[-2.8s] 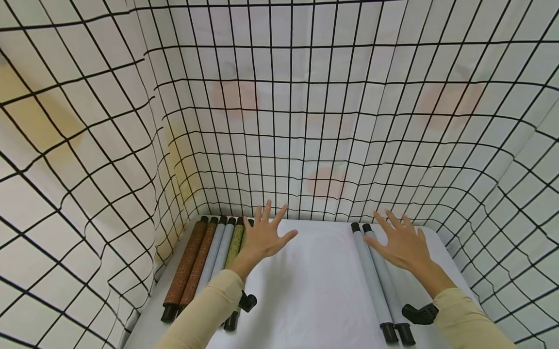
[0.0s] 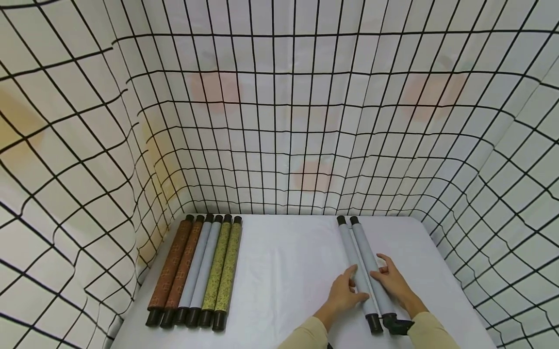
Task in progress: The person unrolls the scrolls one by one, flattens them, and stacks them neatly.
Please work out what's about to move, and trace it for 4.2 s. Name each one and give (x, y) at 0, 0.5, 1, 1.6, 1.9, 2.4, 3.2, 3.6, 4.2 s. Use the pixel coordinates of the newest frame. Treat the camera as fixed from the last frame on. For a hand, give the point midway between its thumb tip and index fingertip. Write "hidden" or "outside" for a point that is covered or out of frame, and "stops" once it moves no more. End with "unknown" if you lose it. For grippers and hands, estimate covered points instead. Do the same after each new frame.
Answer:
left hand: (365, 279) (365, 280) (361, 281) (361, 279) (361, 281) (358, 280) (359, 281) (357, 284) (352, 283)
right hand: (376, 263) (374, 261) (378, 263) (383, 262) (384, 263) (386, 265) (394, 265) stops

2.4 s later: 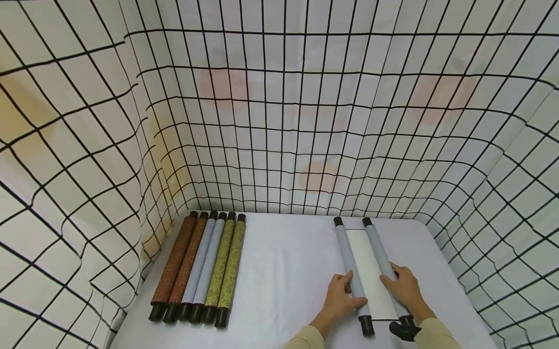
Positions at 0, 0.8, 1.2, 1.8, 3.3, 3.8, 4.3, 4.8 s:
left hand: (361, 282) (363, 283) (361, 285) (356, 285) (351, 286) stops
right hand: (390, 267) (398, 268) (397, 269) (398, 266) (404, 270) (407, 270) (410, 269) (414, 269)

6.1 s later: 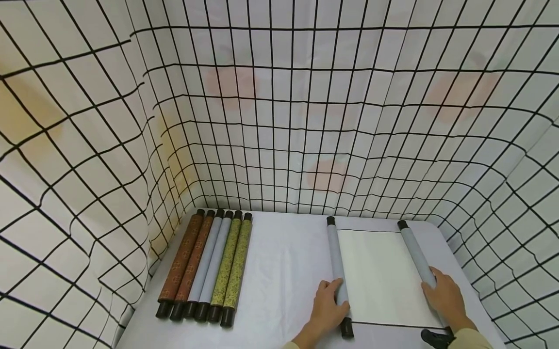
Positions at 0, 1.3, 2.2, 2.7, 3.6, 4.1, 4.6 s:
left hand: (348, 289) (338, 284) (326, 284) (326, 286) (319, 283) (320, 286) (313, 285)
right hand: (432, 274) (442, 277) (445, 278) (452, 277) (461, 275) (458, 283) (465, 284)

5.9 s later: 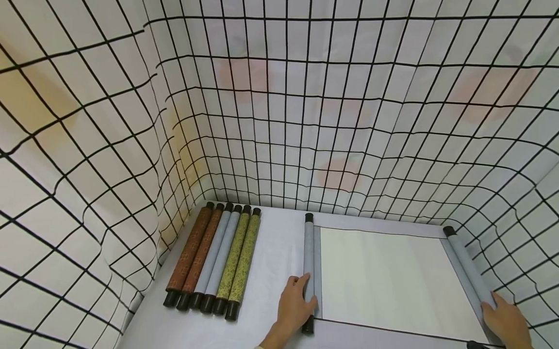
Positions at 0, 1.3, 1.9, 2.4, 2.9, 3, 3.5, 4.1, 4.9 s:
left hand: (316, 283) (307, 271) (291, 260) (263, 249) (247, 249) (244, 250) (240, 251) (234, 254) (235, 255)

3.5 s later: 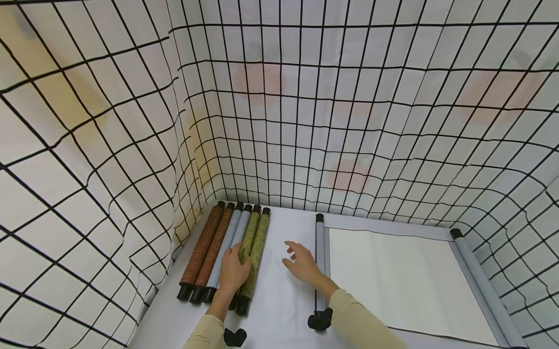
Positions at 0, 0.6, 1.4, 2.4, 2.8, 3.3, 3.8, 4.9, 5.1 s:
green patterned scroll with black end caps: (251, 255) (250, 255) (249, 254) (251, 252) (255, 249) (261, 244) (273, 240) (307, 230) (311, 227)
left hand: (251, 248) (245, 251) (246, 252) (248, 251) (249, 247) (257, 245) (273, 243) (303, 235) (306, 233)
right hand: (288, 250) (263, 263) (255, 264) (258, 259) (263, 257) (270, 253) (283, 251) (314, 240) (318, 238)

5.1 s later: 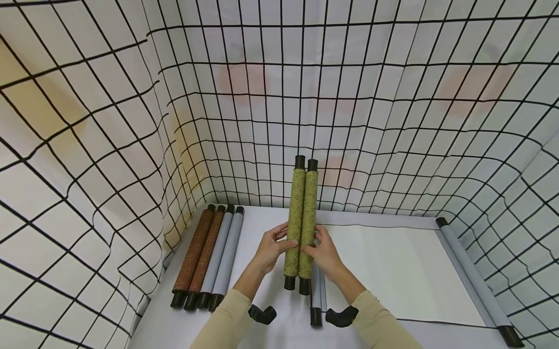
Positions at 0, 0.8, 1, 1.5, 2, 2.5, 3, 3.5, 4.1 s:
green patterned scroll with black end caps: (302, 224) (309, 220) (309, 220) (311, 221) (315, 225) (318, 227) (322, 225) stops
right hand: (310, 234) (314, 224) (315, 224) (323, 223) (326, 221) (337, 224) (336, 221) (345, 219) (348, 219)

